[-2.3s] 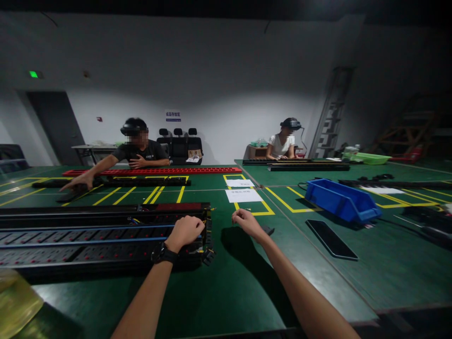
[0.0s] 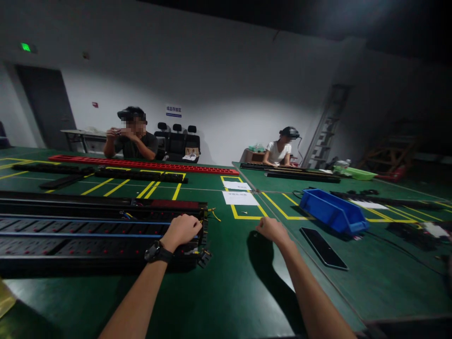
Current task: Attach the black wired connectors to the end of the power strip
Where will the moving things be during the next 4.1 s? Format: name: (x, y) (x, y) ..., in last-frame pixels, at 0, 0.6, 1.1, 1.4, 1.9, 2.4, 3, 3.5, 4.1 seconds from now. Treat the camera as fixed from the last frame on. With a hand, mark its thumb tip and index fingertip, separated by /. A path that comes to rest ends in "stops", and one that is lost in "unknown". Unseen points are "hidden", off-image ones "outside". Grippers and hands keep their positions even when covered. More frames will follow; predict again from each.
black plastic connector block: (258, 232) (254, 227) (252, 223) (250, 220) (220, 210) (215, 209) (212, 209) (214, 209) (215, 211)
right hand: (258, 228)/(258, 230) (262, 226)/(254, 225) (251, 226)/(251, 219) (250, 224)/(250, 224) (223, 212)/(219, 211) (220, 211)/(216, 207) (213, 209)/(212, 208) (212, 212)/(211, 209) (246, 217)/(243, 211)

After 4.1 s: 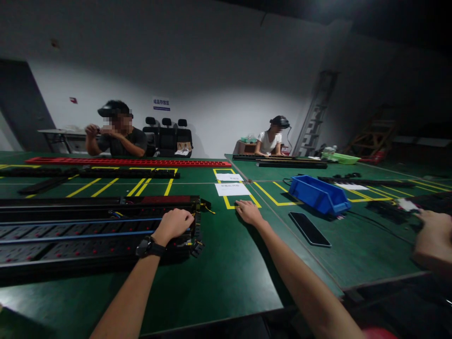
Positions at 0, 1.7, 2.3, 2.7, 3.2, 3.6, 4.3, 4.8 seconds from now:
right hand: (238, 207)/(235, 201) (275, 207)/(272, 208) (275, 208)/(272, 207) (273, 209)/(269, 206) unknown

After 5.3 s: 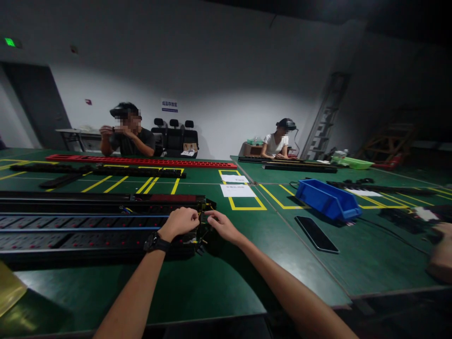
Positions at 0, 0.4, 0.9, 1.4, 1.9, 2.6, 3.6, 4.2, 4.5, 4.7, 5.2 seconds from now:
black plastic connector block: (203, 218) (204, 218) (239, 212) (239, 213) (237, 214) (236, 214) (241, 215) stops
black plastic connector block: hidden hidden hidden hidden hidden hidden (205, 212) (242, 203) (245, 206) stops
short yellow wire with black plug: hidden hidden hidden hidden (214, 223) (222, 229) stops
left hand: (196, 219)/(196, 223) (199, 221)/(198, 223) (196, 219)/(195, 222) (194, 216)/(193, 218) (213, 219)/(213, 222) (195, 212)/(198, 211) (197, 214)/(201, 209) stops
right hand: (208, 220)/(204, 214) (204, 220)/(206, 218) (240, 209)/(240, 209) (235, 215)/(241, 213) (234, 214)/(240, 213) (232, 214)/(237, 210) (209, 212)/(207, 213) (249, 202)/(246, 198) (254, 207)/(253, 205) (255, 207)/(255, 207) (213, 208)/(210, 206)

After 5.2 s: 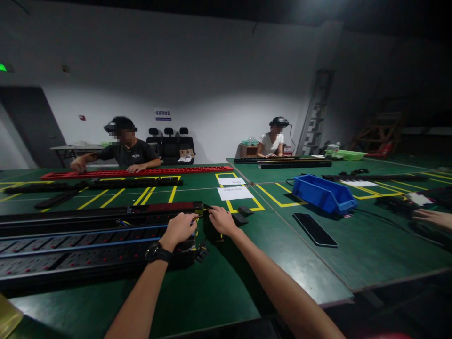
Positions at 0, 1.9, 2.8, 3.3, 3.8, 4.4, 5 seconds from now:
black plastic connector block: (208, 208) hidden (244, 211) stops

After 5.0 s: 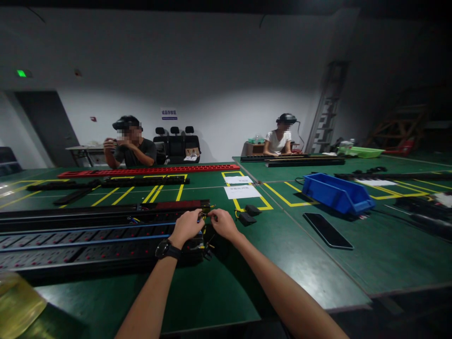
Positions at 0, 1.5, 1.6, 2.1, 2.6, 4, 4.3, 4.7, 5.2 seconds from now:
black connector with yellow wires: (209, 252) (213, 240) (216, 240) (253, 203) hidden (252, 211) stops
right hand: (213, 219)/(207, 216) (215, 240)/(210, 239) (218, 244)/(213, 244) (257, 200)/(256, 200) unknown

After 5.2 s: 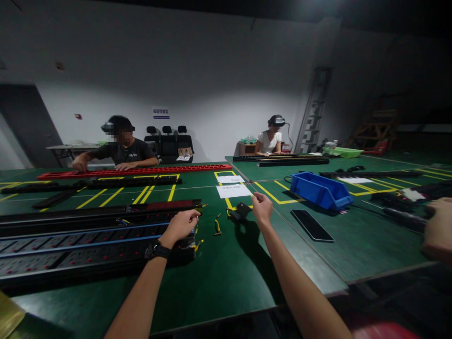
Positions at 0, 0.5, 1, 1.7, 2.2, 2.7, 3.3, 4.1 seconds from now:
short yellow wire with black plug: (217, 227) (217, 227) (217, 227) (218, 227) (216, 230) (217, 229) (226, 220) (254, 215)
right hand: (255, 197)/(253, 194) (262, 202)/(259, 203) (241, 198)/(238, 202) (226, 228)/(213, 225) (219, 230)/(216, 232) (221, 231)/(217, 233) (226, 220)/(227, 223) (256, 208)/(256, 212)

